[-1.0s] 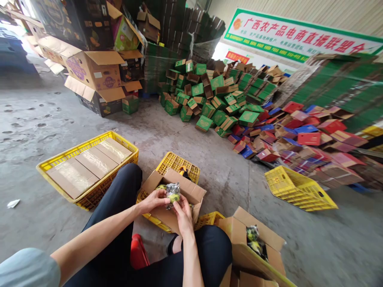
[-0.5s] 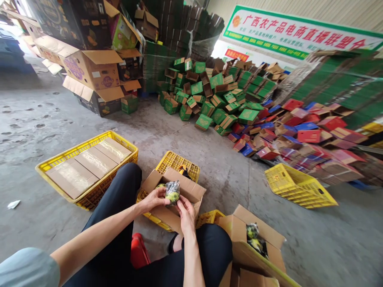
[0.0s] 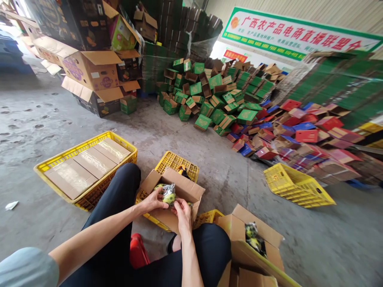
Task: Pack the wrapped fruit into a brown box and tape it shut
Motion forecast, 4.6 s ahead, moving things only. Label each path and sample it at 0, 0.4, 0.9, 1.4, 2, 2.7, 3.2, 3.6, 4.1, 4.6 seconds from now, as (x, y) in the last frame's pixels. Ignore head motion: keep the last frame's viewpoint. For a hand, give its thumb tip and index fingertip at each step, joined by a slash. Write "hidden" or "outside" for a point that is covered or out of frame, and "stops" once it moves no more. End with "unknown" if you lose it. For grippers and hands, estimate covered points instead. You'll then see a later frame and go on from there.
left hand: (169, 207)/(169, 192) (170, 203)/(168, 191) (170, 199)/(172, 193) (170, 200)/(170, 192) (167, 192)/(166, 191) (167, 190)/(168, 187) (167, 188)/(169, 193) (164, 183)/(167, 189) (168, 195)/(169, 189) (167, 192)/(168, 190)
right hand: (174, 200)/(174, 200) (173, 200)/(172, 200) (178, 198)/(176, 197) (176, 198)/(174, 196) (176, 198)/(178, 194) (173, 199)/(171, 196) (175, 198)/(173, 196) (174, 200)/(173, 196) (181, 197)/(179, 197) (178, 198)/(176, 195)

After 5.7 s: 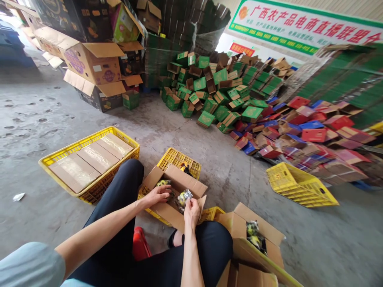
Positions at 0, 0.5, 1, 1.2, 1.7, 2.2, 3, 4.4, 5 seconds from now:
green fruit in black-patterned plastic wrapper: hidden (182, 204) (184, 201) (178, 196) (177, 199) (179, 200) (177, 198) (176, 196) (174, 198)
left hand: (171, 194)/(172, 186) (171, 195)/(172, 189) (171, 196)/(173, 189) (171, 198)/(175, 189) (172, 203)/(176, 192) (171, 204)/(176, 192) (172, 197)/(176, 190) (171, 196)/(173, 181) (171, 190)/(169, 194)

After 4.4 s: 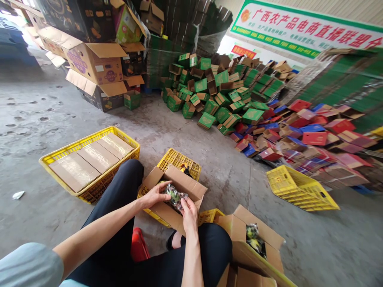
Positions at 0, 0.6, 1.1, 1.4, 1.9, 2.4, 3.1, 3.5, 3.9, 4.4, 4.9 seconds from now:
left hand: (171, 197)/(173, 182) (171, 191)/(169, 195) (170, 194)/(173, 188) (170, 199)/(173, 192) (170, 200)/(173, 185) (170, 193)/(173, 189) (171, 200)/(172, 192) (170, 197)/(170, 187) (167, 183)/(174, 189) (169, 195)/(170, 188) (170, 201)/(173, 184)
right hand: (181, 198)/(180, 194) (183, 196)/(181, 193) (187, 197)/(185, 195) (182, 198)/(180, 195) (183, 198)/(184, 192) (180, 199)/(184, 189) (173, 202)/(178, 193) (177, 199)/(182, 192) (175, 202)/(178, 192) (180, 198)/(182, 190) (179, 197)/(177, 194)

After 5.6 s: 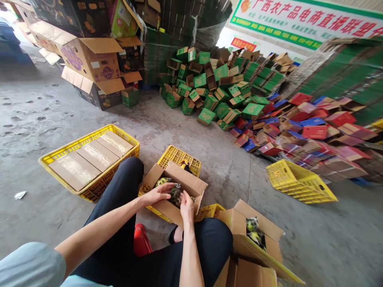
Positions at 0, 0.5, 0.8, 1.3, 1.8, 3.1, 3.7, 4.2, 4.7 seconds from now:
green fruit in black-patterned plastic wrapper: hidden (188, 201) (186, 200) (185, 200) (173, 198) (177, 194) (178, 194) (176, 192) (179, 192)
left hand: (170, 197)/(175, 184) (170, 198)/(175, 188) (170, 199)/(175, 189) (170, 199)/(175, 189) (170, 186)/(174, 184) (171, 190)/(170, 186) stops

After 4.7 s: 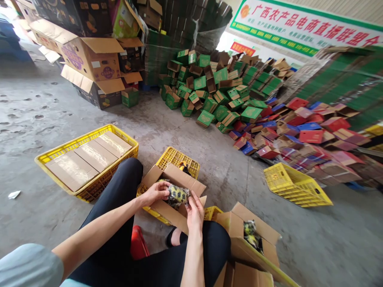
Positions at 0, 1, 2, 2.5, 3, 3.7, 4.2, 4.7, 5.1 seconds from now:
left hand: (170, 193)/(171, 187) (169, 189)/(171, 186) (170, 200)/(171, 191) (170, 194)/(172, 190) (169, 197)/(171, 189) (169, 197)/(172, 190) (168, 203)/(173, 189) (170, 197)/(173, 191) (169, 198)/(172, 190)
right hand: (190, 196)/(190, 190) (185, 197)/(186, 196) (186, 196)/(184, 191) (186, 196)/(188, 188) (180, 197)/(181, 192) (177, 199)/(180, 191) (178, 200)/(184, 189) (178, 201)/(186, 187) (182, 197)/(181, 192)

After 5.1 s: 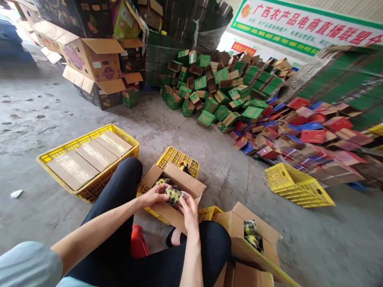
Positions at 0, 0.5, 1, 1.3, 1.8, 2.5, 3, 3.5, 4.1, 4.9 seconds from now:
left hand: (169, 198)/(172, 189) (170, 191)/(173, 190) (168, 197)/(172, 187) (166, 200)/(173, 185) (169, 192)/(171, 188) (165, 179)/(164, 182) (169, 185)/(171, 190) (169, 192)/(169, 188) (170, 198)/(169, 191) (170, 192)/(168, 189)
right hand: (182, 196)/(181, 191) (181, 197)/(180, 196) (184, 197)/(185, 187) (183, 196)/(185, 190) (182, 197)/(185, 188) (193, 195)/(191, 192) (189, 196)/(187, 194) (184, 196)/(184, 189) (184, 195)/(184, 188) (185, 195)/(184, 196)

